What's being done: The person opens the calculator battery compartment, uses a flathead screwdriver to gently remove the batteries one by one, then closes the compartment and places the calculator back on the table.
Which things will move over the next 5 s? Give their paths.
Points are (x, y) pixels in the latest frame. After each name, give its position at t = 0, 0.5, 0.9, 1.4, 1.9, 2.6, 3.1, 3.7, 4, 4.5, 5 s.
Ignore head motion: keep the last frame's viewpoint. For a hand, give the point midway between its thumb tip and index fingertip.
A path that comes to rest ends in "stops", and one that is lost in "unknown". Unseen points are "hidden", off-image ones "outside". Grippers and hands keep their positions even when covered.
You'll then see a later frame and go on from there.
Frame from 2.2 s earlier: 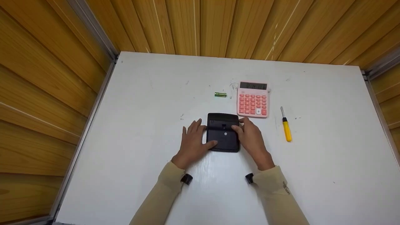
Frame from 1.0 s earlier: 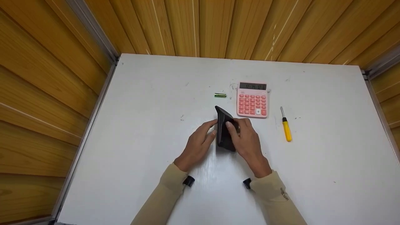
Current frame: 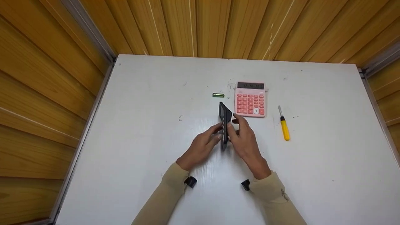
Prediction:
black calculator: (225, 126) (226, 126) (225, 126) (225, 128) (225, 131) (224, 133) (224, 133) (218, 132) (210, 129) (199, 125) (189, 118)
left hand: (225, 131) (224, 133) (221, 133) (216, 135) (216, 137) (214, 137) (212, 134) (205, 132) (197, 129) (186, 125) (177, 118)
right hand: (234, 121) (235, 120) (239, 121) (244, 124) (243, 128) (241, 133) (244, 133) (237, 132) (229, 128) (218, 123) (208, 116)

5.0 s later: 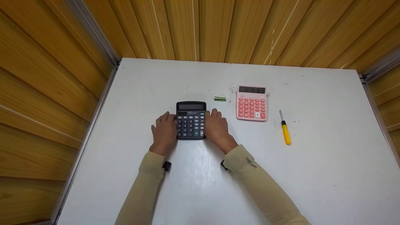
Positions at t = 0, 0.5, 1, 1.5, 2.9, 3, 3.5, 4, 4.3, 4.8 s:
black calculator: (191, 121) (185, 113) (181, 107) (179, 102) (175, 97) stops
left hand: (179, 120) (173, 114) (169, 107) (167, 103) (163, 97) unknown
right hand: (210, 119) (204, 112) (200, 106) (196, 102) (192, 97) (192, 97) (191, 98) (193, 107) (203, 111) (224, 104)

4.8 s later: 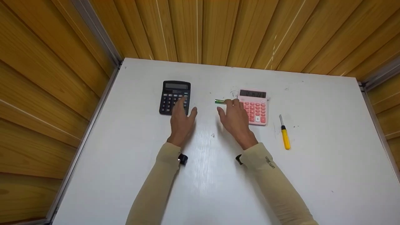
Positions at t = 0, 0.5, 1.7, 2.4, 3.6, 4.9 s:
pink calculator: (253, 107) (253, 107) (252, 106) (252, 107) (247, 114) (226, 131)
left hand: (194, 104) (213, 106) (237, 111) (244, 109) (238, 120) (218, 139)
right hand: (225, 106) (248, 104) (267, 107) (265, 109) (262, 119) (242, 136)

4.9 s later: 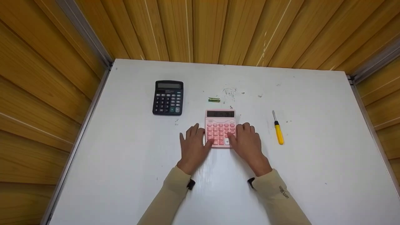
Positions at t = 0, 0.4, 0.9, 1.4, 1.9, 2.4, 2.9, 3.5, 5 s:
left hand: (213, 137) (210, 139) (208, 142) (203, 136) (202, 135) (204, 131) (206, 129) (213, 131) (221, 138)
right hand: (237, 133) (233, 138) (232, 139) (235, 133) (234, 134) (235, 134) (232, 134) (225, 135) (231, 131)

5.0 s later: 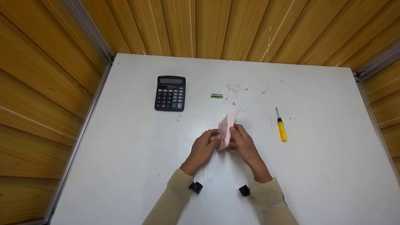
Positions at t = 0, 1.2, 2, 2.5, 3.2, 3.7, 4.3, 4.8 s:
left hand: (223, 134) (216, 135) stops
right hand: (233, 128) (244, 132) (243, 134) (243, 131) (230, 127) stops

